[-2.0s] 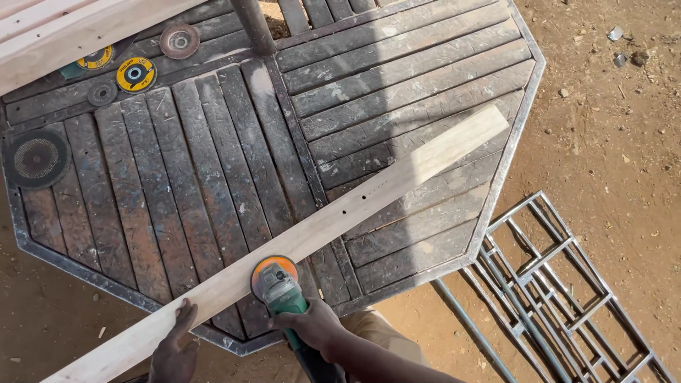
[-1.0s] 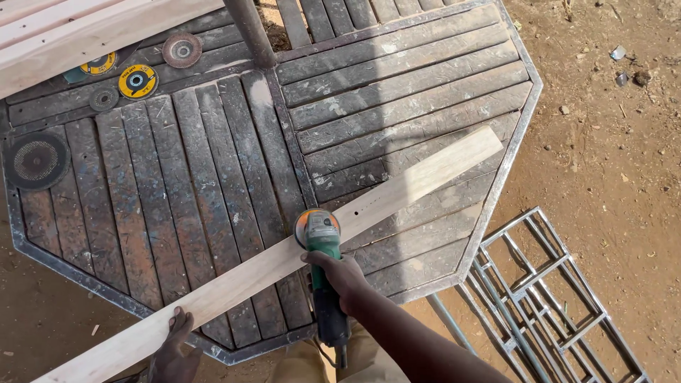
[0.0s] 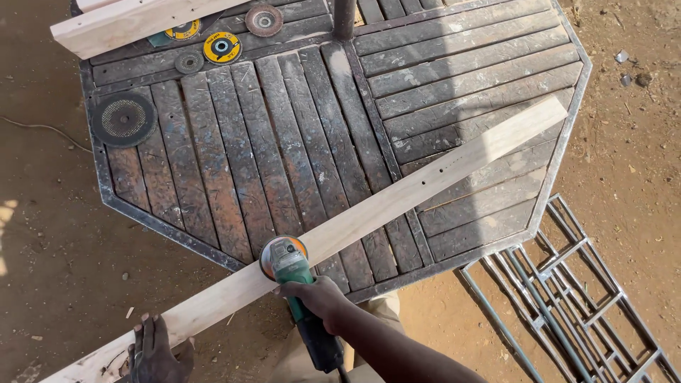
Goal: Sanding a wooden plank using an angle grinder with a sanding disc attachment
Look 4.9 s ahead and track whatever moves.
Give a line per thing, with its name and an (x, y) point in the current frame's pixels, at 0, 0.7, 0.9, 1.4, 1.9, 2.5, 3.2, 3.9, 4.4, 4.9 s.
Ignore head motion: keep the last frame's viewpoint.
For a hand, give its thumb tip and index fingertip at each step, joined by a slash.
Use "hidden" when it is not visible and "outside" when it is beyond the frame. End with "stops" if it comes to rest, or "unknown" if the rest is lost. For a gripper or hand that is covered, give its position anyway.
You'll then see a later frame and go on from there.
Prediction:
long pale wooden plank: (314, 245) (315, 248) (313, 247) (312, 248) (310, 250) (306, 250) (307, 246) (320, 242) (326, 238) (317, 240)
green angle grinder with orange sanding disc: (302, 298) (291, 314) (296, 318) (369, 279) (360, 298) (283, 350) (322, 322) (413, 269) (517, 188) (471, 224)
left hand: (191, 341)/(157, 315) (184, 339)/(163, 314) (183, 341)/(163, 314) (184, 339)/(164, 314) (183, 339)/(162, 315) (183, 339)/(162, 311) (234, 347)/(200, 307) (314, 294)/(279, 261) (320, 290)/(281, 254) (312, 288)/(279, 253)
right hand: (276, 293)/(289, 299) (269, 314)/(271, 309) (274, 317)/(282, 320) (351, 268)/(357, 275) (343, 288)/(348, 294) (260, 357)/(271, 350) (299, 324)/(308, 318) (393, 266)/(397, 269) (503, 171)/(503, 181) (458, 216)/(457, 221)

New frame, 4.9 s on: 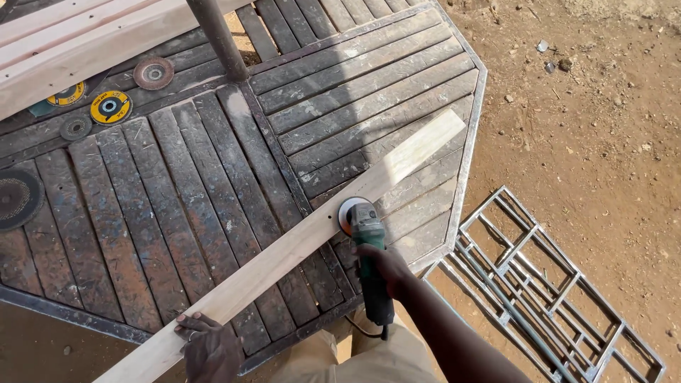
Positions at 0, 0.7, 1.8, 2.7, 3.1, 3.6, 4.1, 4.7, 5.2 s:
long pale wooden plank: (239, 289) (243, 288) (250, 280) (231, 296) (213, 310) (199, 321) stops
green angle grinder with orange sanding disc: (369, 257) (407, 239) (449, 177) (421, 186) (443, 179) (298, 296) (247, 328) (351, 247) outside
left hand: (240, 341)/(193, 313) (297, 271)/(267, 242) (317, 271)/(278, 247) (299, 312)/(269, 292) (255, 339)/(220, 321) outside/(147, 367) outside outside outside
right hand: (353, 252)/(357, 256) (394, 240)/(397, 238) (440, 161)/(443, 182) (401, 181)/(404, 186) (427, 177)/(424, 185) (289, 321)/(296, 300) (232, 356)/(252, 330) (329, 245)/(339, 246) outside

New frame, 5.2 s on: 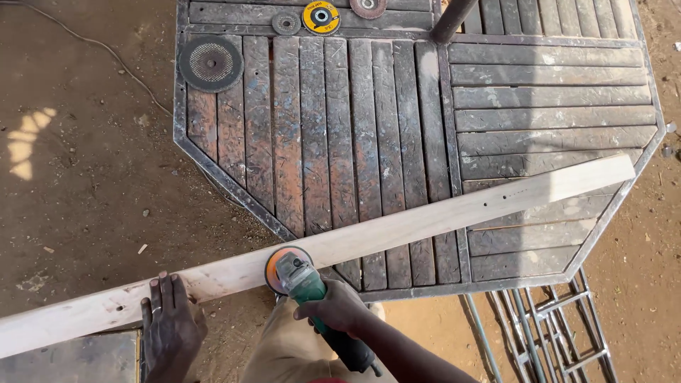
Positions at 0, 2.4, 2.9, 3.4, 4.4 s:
long pale wooden plank: (328, 248) hidden hidden (362, 239) (436, 226)
green angle grinder with orange sanding disc: (319, 306) (485, 263) (381, 311) (540, 292) (388, 330)
right hand: (294, 317)/(304, 305) (463, 254)/(464, 261) (365, 311)/(372, 303) (516, 276)/(518, 282) (376, 337)/(380, 326)

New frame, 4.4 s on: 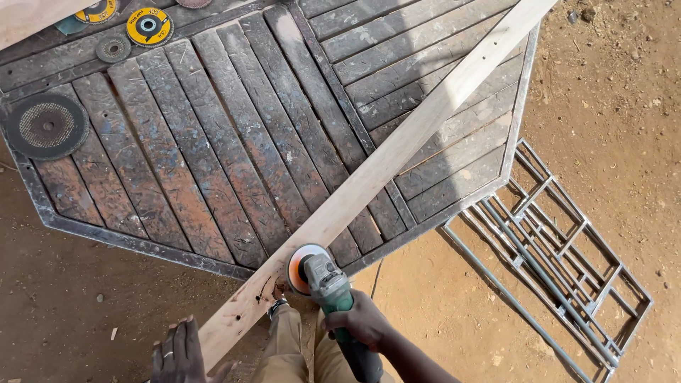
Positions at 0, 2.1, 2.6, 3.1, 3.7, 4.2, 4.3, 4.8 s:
long pale wooden plank: (362, 186) hidden hidden (363, 189) (343, 208) (350, 201) (350, 200) (352, 195)
green angle grinder with orange sanding disc: (339, 312) (388, 209) (414, 173) (349, 273) (295, 350) (363, 276) (337, 306) (352, 280)
right hand: (328, 325)/(332, 311) (366, 220)/(376, 214) (396, 172)/(403, 173) (335, 284)/(340, 276) (276, 366)/(285, 346) (346, 276)/(353, 278) (321, 317)/(332, 308) (335, 286)/(343, 277)

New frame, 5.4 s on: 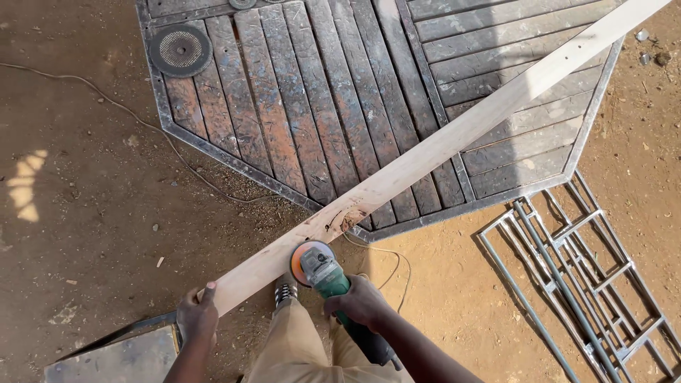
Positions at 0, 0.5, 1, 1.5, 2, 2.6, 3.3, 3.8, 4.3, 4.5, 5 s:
long pale wooden plank: (426, 156) (423, 154) (421, 153) (416, 152) (423, 162) (423, 165) (414, 164) (407, 170) (399, 171) stops
green angle grinder with orange sanding disc: (340, 299) (337, 268) (353, 246) (315, 305) (346, 309) (286, 311) (309, 287) (237, 335) (221, 351) (213, 356) (223, 355)
left hand: (212, 282)/(204, 292) (206, 283)/(221, 293) (205, 287)/(224, 289) (218, 302)/(217, 289) (229, 304)/(209, 286) (203, 276)/(215, 278) (159, 267)/(212, 279) (149, 263)/(214, 283) (154, 260)/(200, 285) stops
right hand: (325, 313)/(332, 302) (318, 272)/(328, 271) (334, 239)/(341, 243) (298, 313)/(307, 304) (328, 307)/(339, 305) (266, 314)/(275, 314) (290, 282)/(297, 285) (211, 346)/(230, 331) (198, 373)/(226, 344) (194, 380)/(217, 358) (203, 379)/(224, 356)

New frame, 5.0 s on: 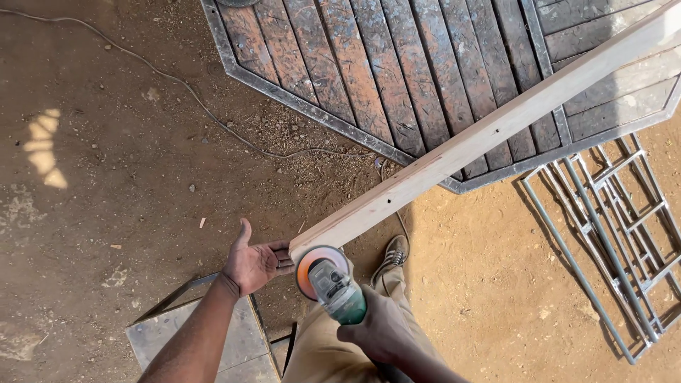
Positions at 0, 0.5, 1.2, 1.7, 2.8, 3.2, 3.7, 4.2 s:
long pale wooden plank: (519, 114) (523, 112) (528, 109) (529, 108) (543, 101) (542, 100) (543, 102) (557, 97)
green angle grinder with orange sanding disc: (352, 311) (401, 284) (435, 259) (413, 269) (494, 205) (438, 253) (462, 247) (535, 157)
left hand: (240, 220)/(294, 243) (243, 220)/(301, 244) (242, 220)/(296, 245) (243, 221)/(297, 244) (245, 226)/(300, 242) (245, 229)/(297, 241) (246, 238)/(299, 242) (251, 253)/(297, 243)
right hand: (341, 335)/(351, 312) (385, 294)/(392, 283) (408, 263)/(420, 261) (398, 287)/(406, 281) (473, 201)/(477, 202) (420, 268)/(424, 254) (442, 254)/(448, 251) (510, 152)/(515, 150)

